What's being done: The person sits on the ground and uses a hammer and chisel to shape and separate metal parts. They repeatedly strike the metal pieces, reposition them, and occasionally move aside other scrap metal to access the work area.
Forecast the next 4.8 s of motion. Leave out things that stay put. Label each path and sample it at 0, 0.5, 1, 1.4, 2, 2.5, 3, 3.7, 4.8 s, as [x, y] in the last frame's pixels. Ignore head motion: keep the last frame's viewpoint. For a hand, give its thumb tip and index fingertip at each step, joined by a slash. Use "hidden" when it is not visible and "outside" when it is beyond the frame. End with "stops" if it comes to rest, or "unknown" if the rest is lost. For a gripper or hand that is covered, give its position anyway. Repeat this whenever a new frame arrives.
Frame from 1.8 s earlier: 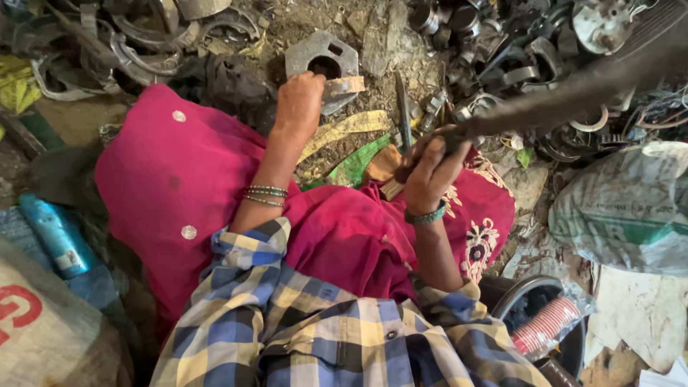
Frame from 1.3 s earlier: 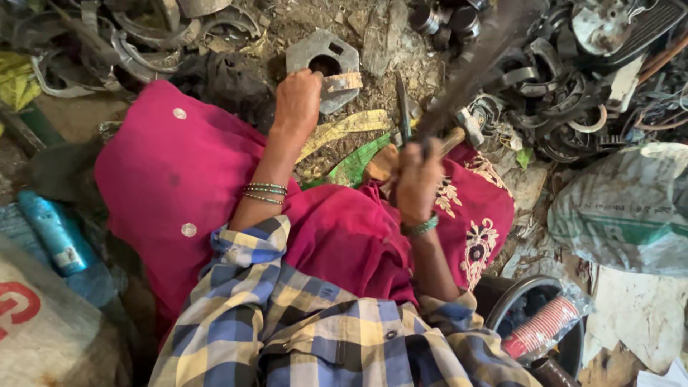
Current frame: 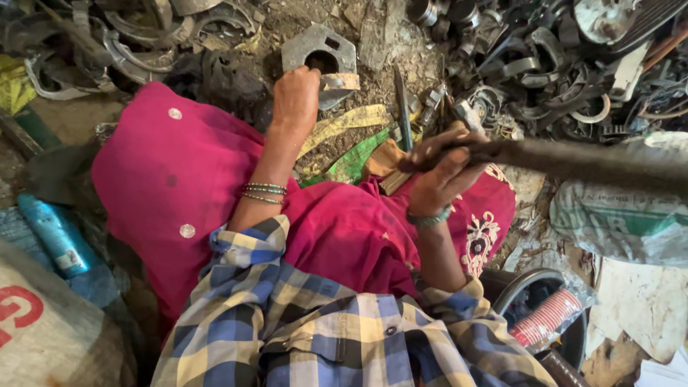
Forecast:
long flat metal chopping blade: [570, 161] [558, 90] [453, 77] [363, 92] [385, 82] [373, 90] [533, 113] [365, 97] [385, 90]
curved brake shoe with tan lining: [337, 83] [339, 80] [335, 79] [335, 81] [322, 69] [335, 79] stops
right hand: [444, 147]/[436, 141] [422, 135]/[420, 131] [408, 140]/[410, 138] [361, 153]/[371, 153] [368, 141]/[372, 140] [371, 147]/[379, 142] [404, 142]/[405, 138] [374, 147]/[377, 144] [384, 141]/[387, 139]

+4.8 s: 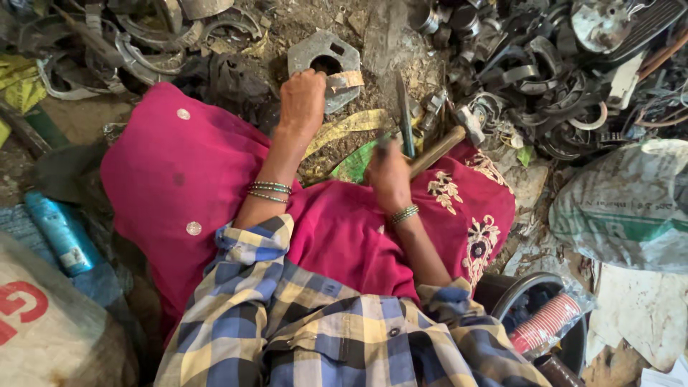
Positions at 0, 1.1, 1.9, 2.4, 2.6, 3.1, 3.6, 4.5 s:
long flat metal chopping blade: [386, 97] [458, 94] [404, 83] [369, 94] [447, 73] [420, 74] [392, 85] [399, 94]
right hand: [385, 146]/[388, 144] [397, 148]/[401, 145] [386, 143]/[396, 141] [372, 152]/[378, 153] [413, 141]/[418, 139] [396, 142]/[403, 141] [381, 150]/[389, 149] [379, 151]/[384, 149]

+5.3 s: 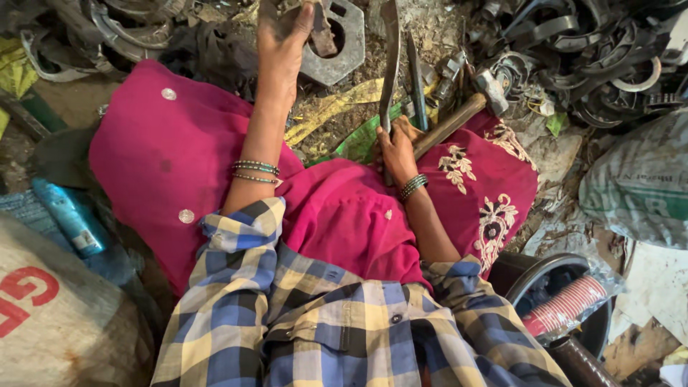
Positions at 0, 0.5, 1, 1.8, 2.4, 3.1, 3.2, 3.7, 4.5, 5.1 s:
long flat metal chopping blade: [391, 75] [392, 71] [392, 70] [390, 71] [442, 53] [603, 131] [387, 66] [579, 101] [416, 73] [432, 56]
curved brake shoe with tan lining: [318, 27] [328, 33] [337, 43] [351, 54] [351, 48] [362, 51] [361, 50] [356, 53] [346, 43] [352, 53]
left hand: [318, 15]/outside [324, 24]/[306, 7] [330, 31]/[319, 25] [346, 32]/[333, 53] [337, 29]/[336, 52] [354, 32]/[346, 63] [348, 27]/[342, 60] [343, 27]/[340, 56] [329, 19]/[330, 62] [335, 23]/[331, 60]
right hand: [379, 127]/[381, 135] [379, 127]/[381, 135] [377, 126]/[381, 133] [372, 124]/[382, 128] [390, 138]/[399, 124] [445, 135]/[444, 130] [409, 134]/[417, 125] [421, 133]/[420, 127] [405, 137]/[405, 137] [411, 129]/[414, 122]

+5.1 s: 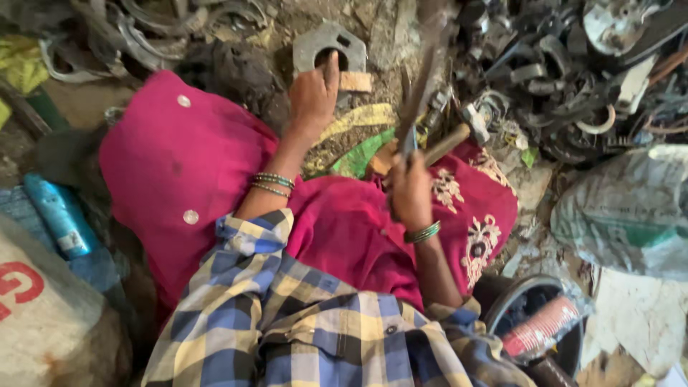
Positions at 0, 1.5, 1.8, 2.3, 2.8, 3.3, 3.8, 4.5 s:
long flat metal chopping blade: [421, 91] [370, 107] [435, 96] [363, 106] [525, 99] [441, 86] [370, 97] [503, 78]
right hand: [401, 155]/[403, 149] [375, 173]/[382, 164] [385, 175]/[394, 166] [367, 178]/[378, 175] [435, 159]/[433, 154] [417, 155]/[411, 151] [377, 159]/[381, 155] [436, 157]/[431, 153]

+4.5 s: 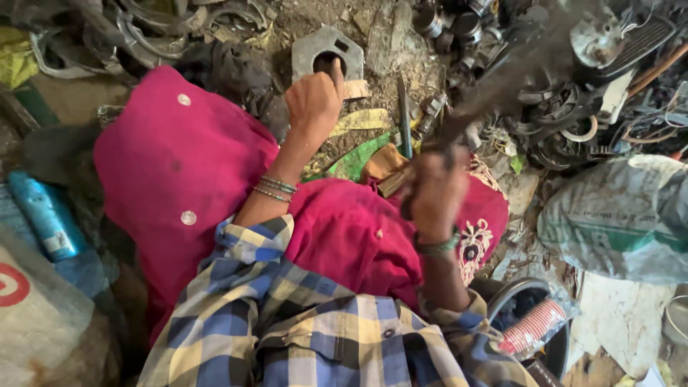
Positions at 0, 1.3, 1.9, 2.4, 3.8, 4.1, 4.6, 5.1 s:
long flat metal chopping blade: [495, 88] [606, 183] [600, 178] [570, 122] [479, 108] [428, 93] [391, 97] [382, 95]
curved brake shoe with tan lining: [349, 90] [358, 95] [358, 95] [359, 95] [336, 89] [328, 81] [314, 74] [328, 81]
left hand: [340, 64]/[327, 93] [349, 70]/[332, 101] [350, 69]/[333, 100] [351, 70]/[334, 102] [318, 60]/[304, 92] [307, 55]/[294, 89] [295, 49]/[286, 83] [308, 54]/[300, 75]
right hand: [429, 163]/[425, 159] [511, 169]/[498, 151] [482, 152]/[477, 147] [465, 147]/[463, 137] [400, 157]/[403, 154] [394, 161]/[395, 157] [367, 164]/[373, 158] [365, 160]/[371, 158]

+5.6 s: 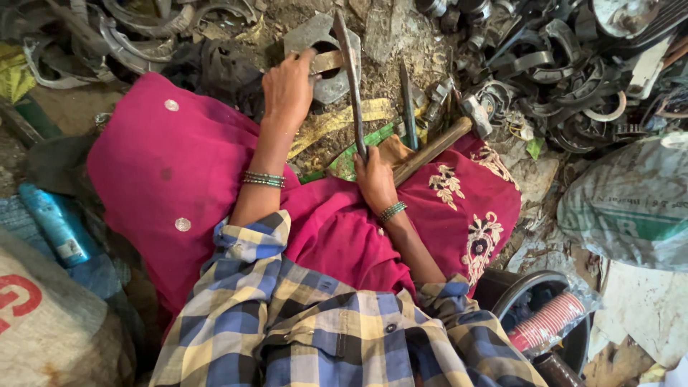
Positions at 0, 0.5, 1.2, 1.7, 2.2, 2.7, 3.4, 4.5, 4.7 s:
long flat metal chopping blade: [354, 91] [444, 87] [387, 77] [363, 81] [432, 78] [552, 149] [366, 83] [379, 77] [425, 68]
curved brake shoe with tan lining: [325, 62] [338, 71] [331, 73] [331, 77] [341, 85] stops
left hand: [320, 76]/[312, 52] [328, 86]/[323, 65] [321, 87]/[319, 68] [314, 83]/[317, 76] [322, 89]/[322, 83] [334, 99]/[330, 81] [330, 86]/[330, 80] stops
right hand: [357, 155]/[365, 152] [398, 138]/[396, 140] [380, 141]/[383, 144] [377, 144]/[376, 147] [393, 140]/[398, 138] [422, 144]/[426, 137] [381, 138]/[380, 144] [385, 129]/[387, 131] [400, 126]/[402, 131]

